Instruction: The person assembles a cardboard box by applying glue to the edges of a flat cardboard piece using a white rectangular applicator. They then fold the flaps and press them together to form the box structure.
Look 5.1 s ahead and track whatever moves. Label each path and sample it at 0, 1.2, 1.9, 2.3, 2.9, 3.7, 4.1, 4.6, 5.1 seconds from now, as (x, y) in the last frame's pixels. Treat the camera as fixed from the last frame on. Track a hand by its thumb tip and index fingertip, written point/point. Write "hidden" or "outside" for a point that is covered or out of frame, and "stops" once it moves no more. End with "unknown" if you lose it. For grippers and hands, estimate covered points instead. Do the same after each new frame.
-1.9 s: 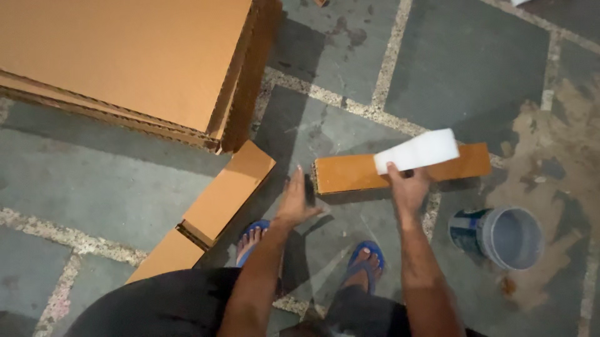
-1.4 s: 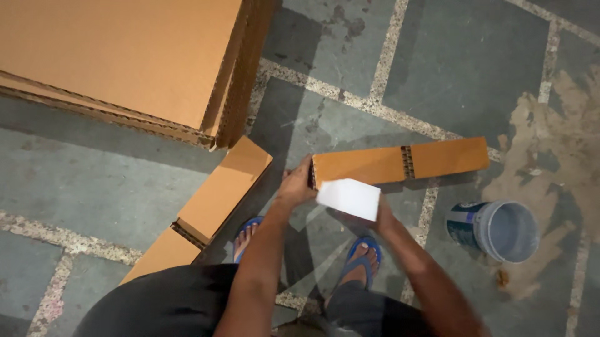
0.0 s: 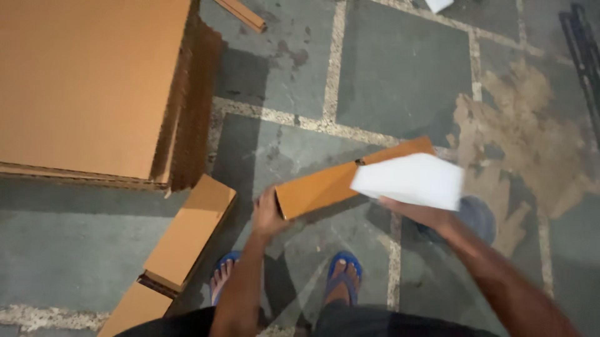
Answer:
white foam strip: (411, 181) (338, 77) (492, 84) (501, 115) (489, 133) (549, 187) (514, 218) stops
notched honeycomb cardboard block: (349, 180) (301, 70) stops
notched honeycomb cardboard block: (161, 279) (155, 287) (298, 190) (313, 187) (333, 185) (287, 202) (300, 197) (297, 201) (299, 203)
left hand: (294, 220)/(276, 184) (228, 216)/(183, 186) (302, 200)/(295, 164) (281, 214)/(278, 175) (305, 210)/(303, 186) (264, 229)/(256, 189) (327, 210)/(319, 181) (327, 220)/(321, 193) (326, 221)/(321, 194)
right hand: (384, 197)/(383, 175) (313, 120)/(313, 100) (472, 110)/(496, 87) (471, 134)/(493, 121) (453, 154)/(462, 143) (509, 194)/(524, 188) (489, 223)/(507, 222) (507, 231)/(544, 239) (386, 191)/(380, 183)

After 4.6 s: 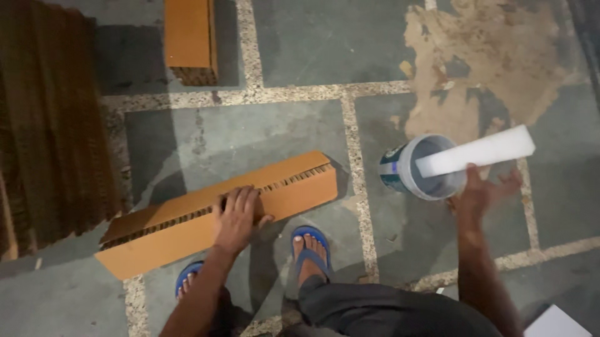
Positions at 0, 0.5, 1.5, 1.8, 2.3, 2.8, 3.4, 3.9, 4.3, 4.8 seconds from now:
white foam strip: (476, 153) (464, 156) stops
notched honeycomb cardboard block: (223, 213) (226, 214) (226, 202) (238, 190) (250, 202) (236, 233) stops
small cardboard scrap: hidden hidden hidden hidden outside hidden hidden (415, 178) (417, 176) (416, 171)
left hand: (270, 217)/(255, 189) (269, 219)/(253, 192) (266, 209)/(251, 170) (244, 212)/(242, 173) (245, 236)/(243, 192) (277, 205)/(264, 204) (302, 224)/(301, 195) (313, 218)/(312, 197) stops
right hand: (470, 170)/(510, 169) (329, 164)/(321, 156) (384, 241)/(386, 236) (450, 313)/(446, 312) outside (459, 307)/(463, 297) (429, 174)/(424, 167) (422, 174)/(419, 175) (427, 178)/(426, 175) (424, 174)/(423, 173)

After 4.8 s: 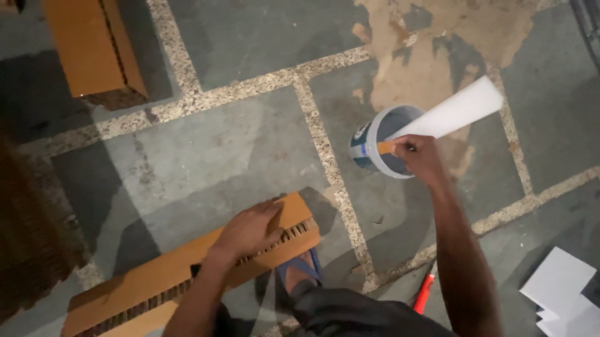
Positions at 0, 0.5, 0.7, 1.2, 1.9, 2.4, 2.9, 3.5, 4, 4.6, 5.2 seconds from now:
notched honeycomb cardboard block: (195, 270) (191, 268) (191, 268) (195, 262) (195, 260) stops
small cardboard scrap: (386, 147) (332, 187) (299, 194) (288, 189) (270, 189) (281, 184) (278, 183) (296, 180) (310, 179) stops
left hand: (279, 232)/(279, 201) (274, 220)/(273, 201) (269, 216)/(270, 198) (263, 201)/(272, 194) (261, 197)/(266, 194) (259, 197)/(263, 189) stops
right hand: (395, 149)/(394, 148) (338, 187)/(336, 181) (308, 196)/(307, 190) (300, 197)/(294, 188) (284, 189)/(281, 186) (293, 184)/(292, 179) (288, 183)/(286, 180) (303, 179)/(302, 174) (312, 179)/(315, 171) (319, 181)/(313, 177) (320, 176)/(317, 177)

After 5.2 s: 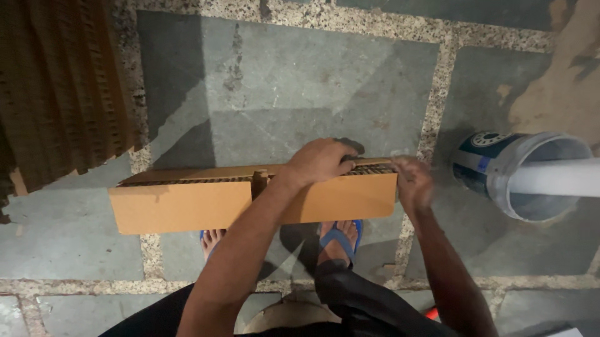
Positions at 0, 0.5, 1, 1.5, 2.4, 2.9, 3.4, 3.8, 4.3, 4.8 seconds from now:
small cardboard scrap: (389, 162) (395, 165) (346, 164) (559, 173) (507, 179) (513, 179) (513, 191) (369, 166) (325, 168) (349, 174)
left hand: (352, 168)/(354, 158) (332, 169)/(335, 155) (316, 165)/(315, 154) (321, 170)/(319, 150) (319, 171)/(316, 149) (316, 172)/(319, 162) (318, 169)/(318, 163) (319, 169)/(322, 162) (314, 166)/(321, 158) (313, 201)/(310, 184)
right hand: (408, 166)/(402, 165) (402, 171)/(406, 163) (359, 174)/(359, 167) (558, 179)/(556, 169) (526, 183)/(522, 175) (524, 185)/(523, 177) (526, 196)/(526, 187) (378, 170)/(374, 161) (340, 175)/(335, 170) (358, 179)/(354, 173)

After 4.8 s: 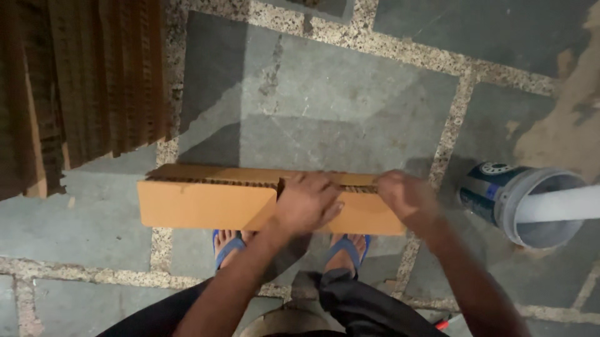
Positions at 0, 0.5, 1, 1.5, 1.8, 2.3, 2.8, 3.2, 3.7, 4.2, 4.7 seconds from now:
notched honeycomb cardboard block: (277, 200) (274, 208) (275, 208) (276, 209) (274, 208) (273, 206) (274, 206) (278, 204) (282, 180) (287, 203) (274, 202)
small cardboard scrap: (373, 186) (362, 206) (342, 209) (337, 206) (374, 202) (388, 204) (403, 200) (409, 197) (451, 208) (424, 219) (560, 241)
left hand: (340, 208)/(338, 192) (335, 217)/(335, 205) (331, 219)/(334, 206) (322, 227)/(321, 224) (321, 227)/(323, 219) (320, 225)/(324, 217) (321, 224)/(323, 215) (325, 221)/(325, 211) (339, 207)/(339, 154) (333, 233)/(339, 181) (333, 228)/(338, 182)
right hand: (382, 192)/(377, 186) (375, 208)/(371, 198) (354, 210)/(352, 204) (353, 215)/(349, 208) (391, 205)/(385, 198) (394, 203)/(394, 197) (416, 201)/(415, 195) (417, 196)/(416, 190) (458, 210)/(464, 205) (434, 217)/(432, 211) (563, 255)/(567, 254)

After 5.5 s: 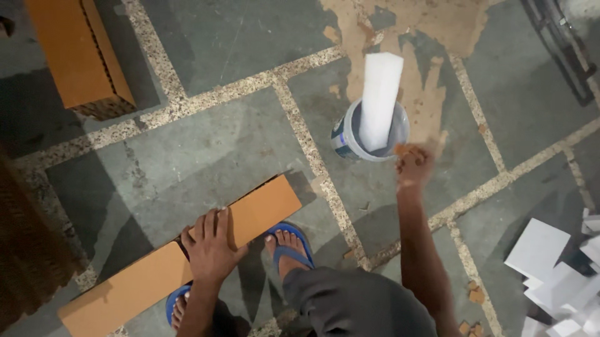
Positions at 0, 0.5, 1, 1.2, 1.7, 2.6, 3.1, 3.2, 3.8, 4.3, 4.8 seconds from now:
notched honeycomb cardboard block: (183, 257) (182, 258) (184, 255) (185, 252) (190, 246) (197, 233) (198, 235) (199, 232) (202, 233) (194, 236) (192, 234)
small cardboard scrap: (401, 150) (410, 150) (401, 178) (414, 193) (418, 165) stops
left hand: (244, 245)/(224, 209) (244, 243)/(222, 209) (244, 242)/(223, 209) (244, 241)/(224, 208) (248, 239)/(225, 205) (240, 247)/(245, 227) (243, 218)/(238, 200) (244, 198)/(238, 184) (247, 185)/(244, 183) (213, 201)/(209, 201) (217, 206)/(192, 188)
right hand: (406, 153)/(417, 147) (418, 157)/(418, 152) (409, 183)/(405, 176) (417, 196)/(416, 191) (418, 168)/(416, 172) (316, 205)/(315, 199) (276, 183)/(276, 166) (262, 176)/(258, 163) (258, 176)/(258, 162) (221, 201)/(221, 181) (210, 208)/(204, 183)

